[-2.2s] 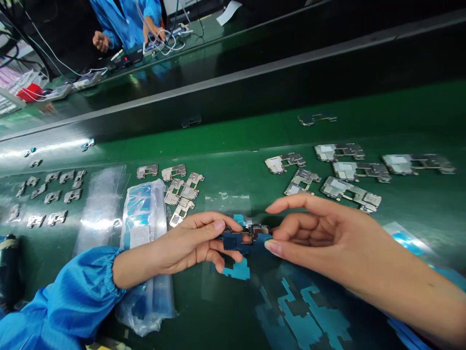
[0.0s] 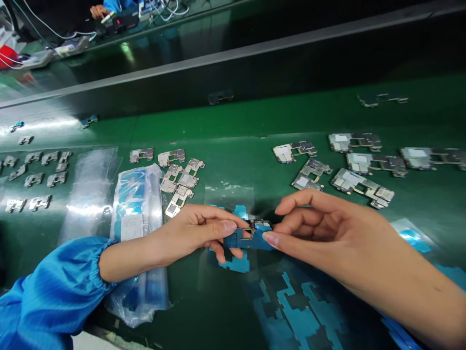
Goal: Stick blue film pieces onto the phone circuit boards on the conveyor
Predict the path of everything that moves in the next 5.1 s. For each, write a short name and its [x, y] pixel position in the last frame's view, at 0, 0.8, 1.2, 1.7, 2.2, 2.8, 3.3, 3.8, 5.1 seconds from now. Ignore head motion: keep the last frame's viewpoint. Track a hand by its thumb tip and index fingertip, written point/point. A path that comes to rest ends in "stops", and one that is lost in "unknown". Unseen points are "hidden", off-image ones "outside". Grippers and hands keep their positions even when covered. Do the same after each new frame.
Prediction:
phone circuit board: [252, 231] [251, 230] [251, 230] [254, 230] [255, 230] [252, 232] [251, 231] [248, 230] [242, 223]
blue film piece: [249, 240] [249, 240] [249, 240] [251, 239] [252, 239] [248, 241] [249, 241] [246, 239] [247, 226]
left hand: [244, 227]/[249, 231] [243, 224]/[248, 228] [243, 220]/[249, 230] [244, 227]/[251, 228] [241, 223]/[250, 226] [242, 259]/[239, 225] [242, 259]/[238, 224] [242, 262]/[233, 230] [225, 242]/[237, 224]
right hand: [259, 233]/[277, 219] [258, 235]/[276, 222] [259, 234]/[276, 223] [260, 240]/[276, 221] [264, 248]/[274, 224] [270, 249]/[269, 229] [265, 246]/[272, 236] [259, 243]/[268, 239] [256, 230]/[263, 229]

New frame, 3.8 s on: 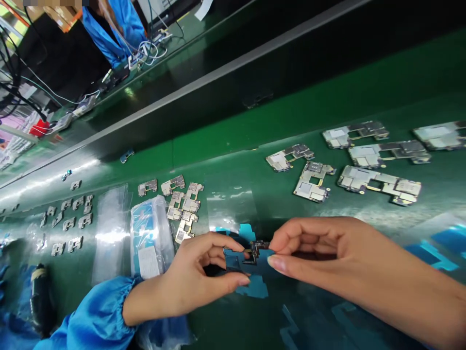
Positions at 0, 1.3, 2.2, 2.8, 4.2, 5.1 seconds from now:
phone circuit board: [253, 254] [248, 245] [252, 238] [241, 247] [253, 264] [259, 258]
blue film piece: [253, 264] [254, 248] [252, 261] [242, 232] [250, 241] [253, 255]
left hand: [253, 290]/[240, 254] [237, 267]/[242, 248] [257, 278]/[243, 257] [227, 238]/[233, 240] [246, 252]/[250, 242] [246, 265]/[258, 242]
right hand: [264, 269]/[275, 263] [263, 252]/[270, 250] [257, 261]/[244, 259] [252, 249]/[259, 242] [262, 245]/[270, 223] [259, 252]/[272, 243]

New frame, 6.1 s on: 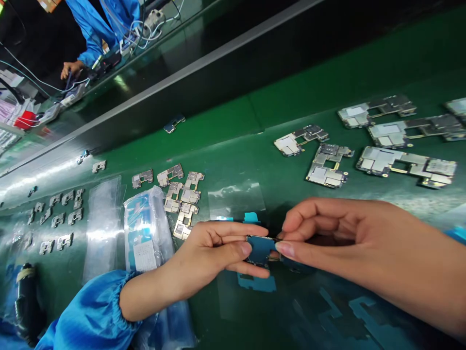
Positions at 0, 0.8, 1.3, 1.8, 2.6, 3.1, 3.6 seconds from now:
left hand: [261, 246]/[266, 233] [259, 244]/[267, 232] [266, 243]/[270, 233] [270, 244]/[269, 232] [265, 243]/[272, 234] [262, 243]/[270, 236] [285, 247]/[270, 242]
right hand: [274, 240]/[287, 245] [278, 236]/[285, 244] [281, 241]/[285, 247] [287, 242]/[286, 249] [288, 244]/[292, 249] [287, 247]/[286, 251] [293, 239]/[304, 248]

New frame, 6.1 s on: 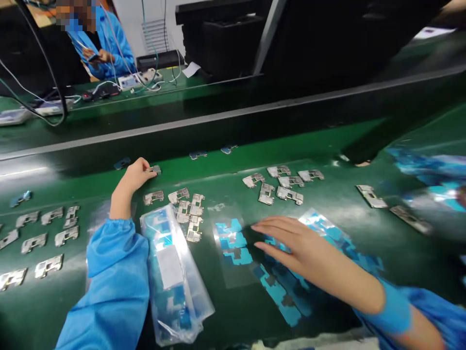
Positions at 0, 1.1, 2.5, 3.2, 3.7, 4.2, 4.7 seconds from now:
phone circuit board: [154, 171] [226, 191] [234, 209] [227, 217] [240, 224] [243, 227] [243, 228]
blue film piece: [230, 227] hidden hidden [245, 215] [244, 219] [244, 225] [244, 227]
clear backing sheet with blue films: [232, 244] [235, 239] [237, 245] [238, 262] stops
left hand: [156, 173]/[151, 169] [237, 246]/[228, 195] [244, 250]/[236, 206] [231, 227]/[226, 211] [244, 235]/[232, 218] [250, 240]/[235, 221] [250, 242]/[235, 222]
right hand: [258, 242]/[248, 227] [243, 230]/[237, 216] [261, 233]/[256, 238] [260, 214]/[257, 216] [257, 216]/[253, 215] [255, 223]/[254, 225] [253, 225]/[252, 228]

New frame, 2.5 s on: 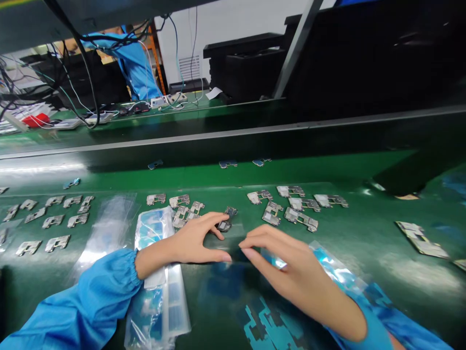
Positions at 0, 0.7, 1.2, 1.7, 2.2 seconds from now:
phone circuit board: [226, 219] [220, 227] [231, 237] [233, 240] [234, 241]
blue film piece: hidden [236, 226] [236, 231] [234, 237] [235, 240]
clear backing sheet with blue films: [227, 261] [226, 279] stops
left hand: [232, 265]/[232, 218] [223, 238]/[222, 221] [234, 249]/[226, 230] [239, 255]/[228, 232] [238, 256]/[228, 234]
right hand: [249, 248]/[243, 252] [251, 227]/[252, 231] [250, 230]/[249, 230] [246, 237]/[247, 241] [245, 239]/[246, 244]

